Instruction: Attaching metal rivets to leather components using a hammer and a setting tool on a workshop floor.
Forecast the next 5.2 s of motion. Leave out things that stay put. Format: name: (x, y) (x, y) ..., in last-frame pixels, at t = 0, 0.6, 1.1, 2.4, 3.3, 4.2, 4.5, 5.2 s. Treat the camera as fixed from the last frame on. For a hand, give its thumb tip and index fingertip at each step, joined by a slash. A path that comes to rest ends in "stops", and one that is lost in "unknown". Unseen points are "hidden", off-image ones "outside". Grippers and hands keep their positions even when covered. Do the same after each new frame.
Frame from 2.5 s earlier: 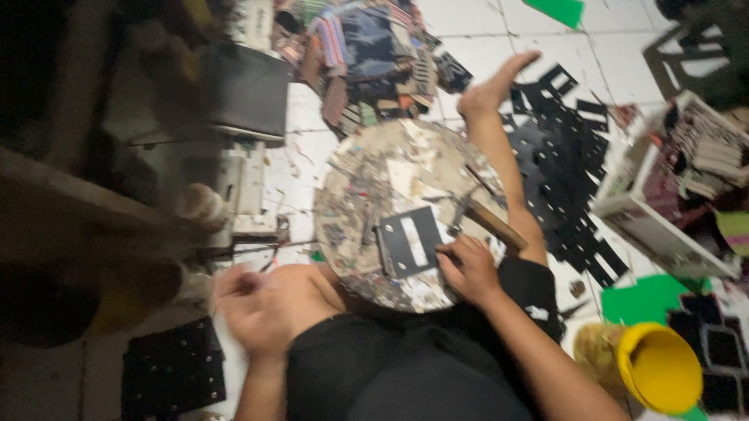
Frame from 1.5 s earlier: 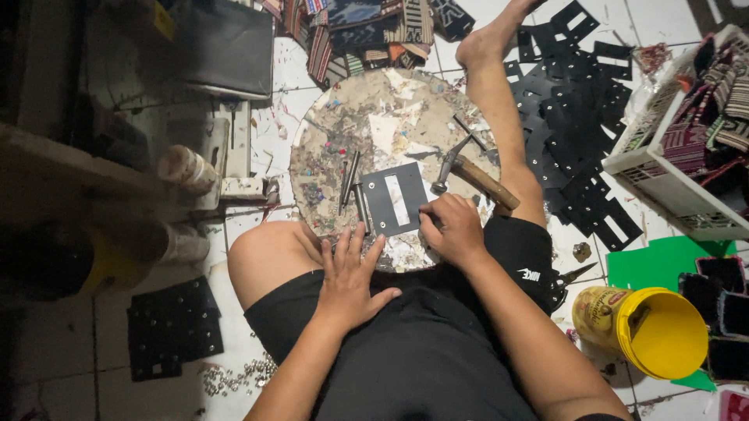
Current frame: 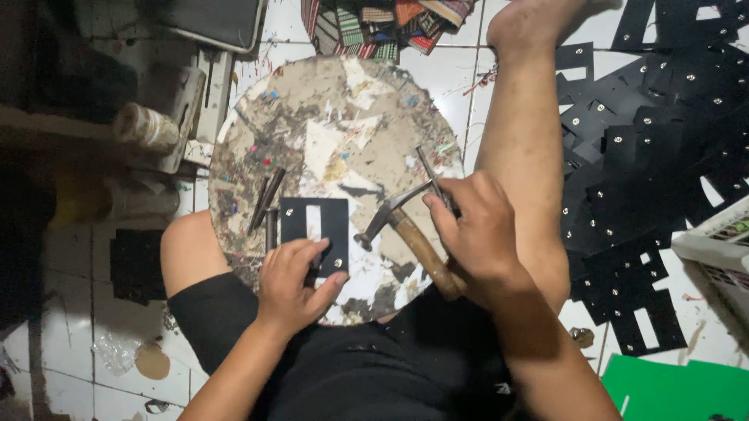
wooden-handled hammer: (410, 237) (410, 237) (410, 237) (410, 237) (402, 246) (396, 253) stops
thick steel setting tool: (272, 229) (272, 229) (272, 229) (272, 229) (285, 253) (298, 260) (302, 266) (305, 262)
left hand: (343, 274)/(327, 241) (329, 274)/(313, 240) (326, 270)/(310, 237) (311, 270)/(296, 245) (286, 267)/(289, 236) (302, 271)/(304, 253) (306, 277)/(307, 261) (315, 276)/(312, 260)
right hand: (427, 198)/(440, 182) (434, 103)/(439, 137) (495, 89)/(489, 93) (451, 126)/(450, 119) (417, 274)/(435, 245) (392, 284)/(411, 246) (389, 288)/(408, 248) (385, 293)/(409, 247)

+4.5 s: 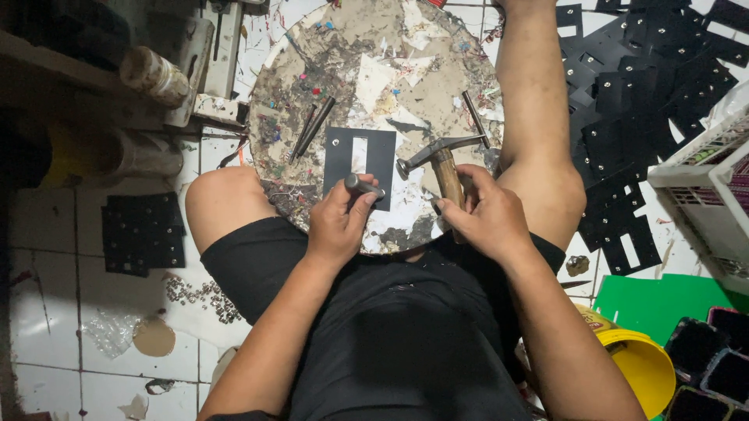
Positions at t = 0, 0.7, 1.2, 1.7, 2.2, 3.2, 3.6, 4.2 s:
wooden-handled hammer: (446, 175) (443, 177) (444, 177) (441, 215) (409, 222) (412, 218) (421, 217) (463, 199)
thick steel setting tool: (363, 186) (362, 185) (371, 191) (383, 199) (381, 202) (378, 203) (383, 201) (355, 184)
left hand: (370, 194)/(370, 179) (375, 196)/(371, 181) (376, 200)/(375, 188) (378, 205)/(380, 194) (377, 205)/(379, 195) (375, 204)/(376, 199) (376, 205)/(376, 198) (366, 198)/(363, 191)
right hand: (442, 205)/(457, 169) (436, 212)/(456, 170) (435, 209)/(452, 178) (437, 243)/(452, 218) (407, 249)/(414, 223) (413, 245)/(431, 229) (419, 247)/(439, 237) (447, 222)/(465, 218)

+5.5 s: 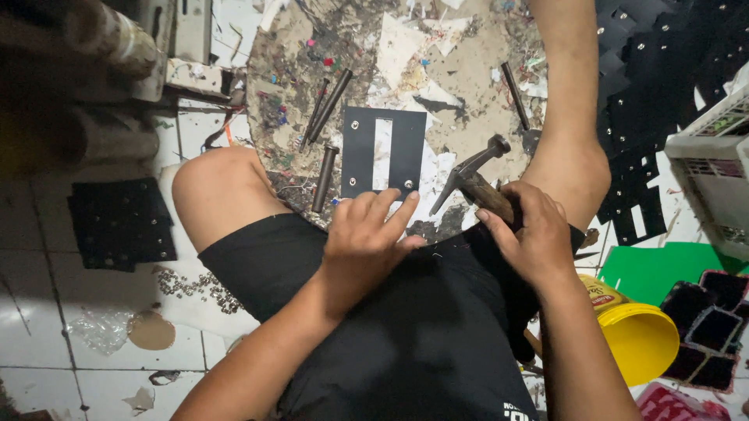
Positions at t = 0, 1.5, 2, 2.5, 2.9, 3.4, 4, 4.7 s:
wooden-handled hammer: (482, 193) (518, 166) (524, 161) (523, 163) (524, 164) (528, 169) (503, 186) (463, 213)
left hand: (425, 237)/(417, 196) (176, 283)/(166, 268) (201, 294)/(202, 284) (199, 304)/(197, 293) (180, 294)/(183, 282) (201, 270)/(198, 265) (190, 249)/(184, 248) (183, 280)/(182, 277)
right hand: (481, 216)/(505, 189) (566, 214)/(579, 224) (551, 208)/(563, 220) (553, 209)/(563, 222) (554, 209)/(564, 222) (554, 208)/(565, 222) (562, 228)/(570, 233) (517, 245)/(521, 246)

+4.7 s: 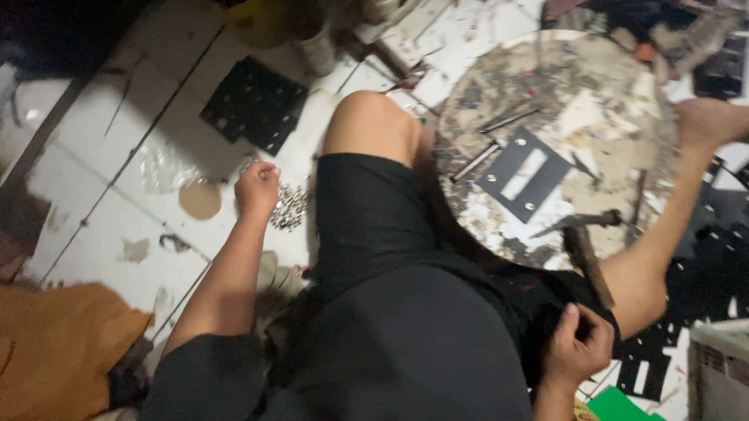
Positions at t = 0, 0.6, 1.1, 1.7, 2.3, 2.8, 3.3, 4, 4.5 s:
black slotted leather piece: (523, 174) (523, 174) (523, 174) (523, 174) (523, 174) (523, 174) (523, 174) (521, 183) (507, 199)
small silver rivet: hidden hidden hidden (513, 242) (564, 167) (566, 165) hidden hidden (546, 187)
left hand: (278, 167)/(277, 165) (301, 185)/(299, 186) (353, 162)/(349, 158) (500, 246)/(508, 235) (519, 251)/(539, 210) (519, 248)/(540, 207) (518, 247)/(539, 206) (513, 269)/(534, 226) (490, 189)/(497, 158)
right hand: (576, 305)/(578, 308) (564, 295)/(567, 297) (525, 286)/(534, 280) (517, 254)/(516, 243) (565, 174)/(567, 168) (564, 172)/(567, 164) (566, 178)/(567, 159) (555, 183)/(557, 176) (545, 203)/(557, 180)

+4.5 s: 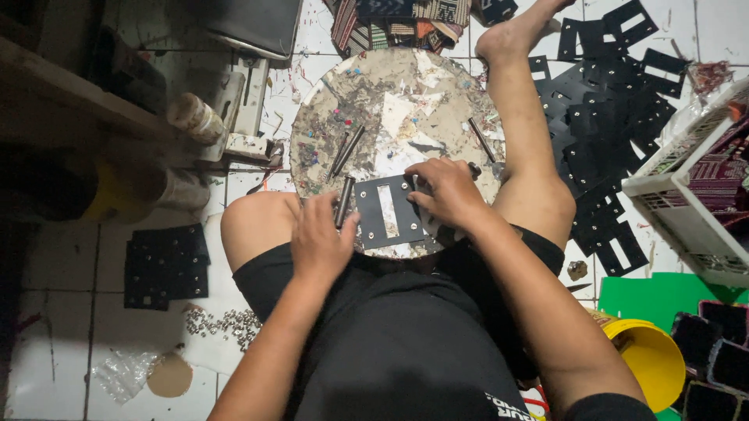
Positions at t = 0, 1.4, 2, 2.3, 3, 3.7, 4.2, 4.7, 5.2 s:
black slotted leather piece: (389, 212) (405, 216) stops
wooden-handled hammer: (473, 171) (466, 209) (467, 209) (467, 208) (467, 208) (470, 185) (433, 186) stops
thick steel setting tool: (344, 202) (387, 176) (391, 178) (391, 178) (396, 182) (408, 184) (404, 187) stops
left hand: (361, 219)/(345, 197) (400, 183)/(399, 173) (403, 185)/(403, 175) (405, 186)/(403, 175) (408, 188)/(406, 179) (404, 192)/(405, 182) stops
right hand: (414, 196)/(409, 174) (466, 227)/(480, 208) (468, 227)/(481, 207) (468, 227)/(481, 207) (467, 226)/(480, 206) (468, 205)/(478, 196) (433, 207)/(456, 206) (432, 208)/(461, 212) (431, 210)/(462, 211)

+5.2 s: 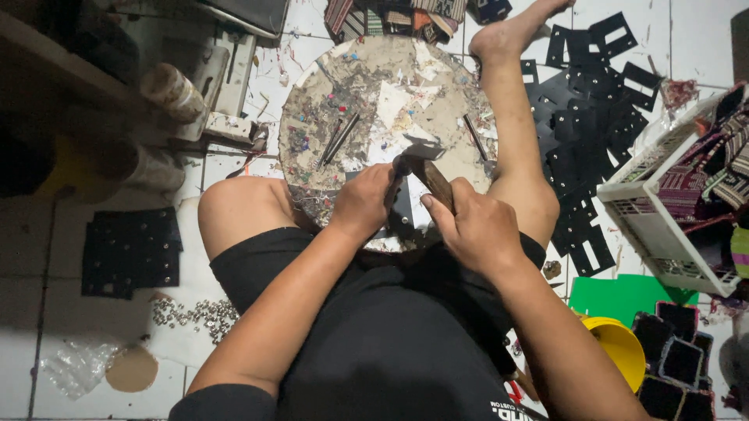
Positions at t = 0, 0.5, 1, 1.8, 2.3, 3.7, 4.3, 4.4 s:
black slotted leather piece: (398, 206) (398, 206) (398, 206) (412, 225) (420, 238) (382, 196) stops
wooden-handled hammer: (433, 179) (434, 180) (466, 169) (481, 190) (481, 190) (456, 172) (456, 186) (457, 186)
thick steel setting tool: (397, 179) (397, 179) (392, 168) (389, 192) (350, 163) stops
dark slim metal punch: (342, 138) (342, 138) (342, 138) (342, 138) (342, 138) (345, 128) (347, 111) (341, 95)
small silver rivet: hidden hidden hidden hidden (447, 203) (412, 168) stops
left hand: (397, 180)/(395, 173) (398, 180)/(396, 173) (392, 177)/(394, 165) (400, 195)/(399, 185) (360, 180)/(339, 180) (329, 139)/(328, 124) (348, 125)/(338, 126) (352, 114)/(343, 115)
right hand: (427, 198)/(457, 201) (428, 200)/(456, 203) (458, 190)/(473, 193) (425, 212)/(421, 203) (455, 217)/(449, 212) (440, 170)/(448, 156) (457, 208)/(473, 193) (458, 207)/(473, 191)

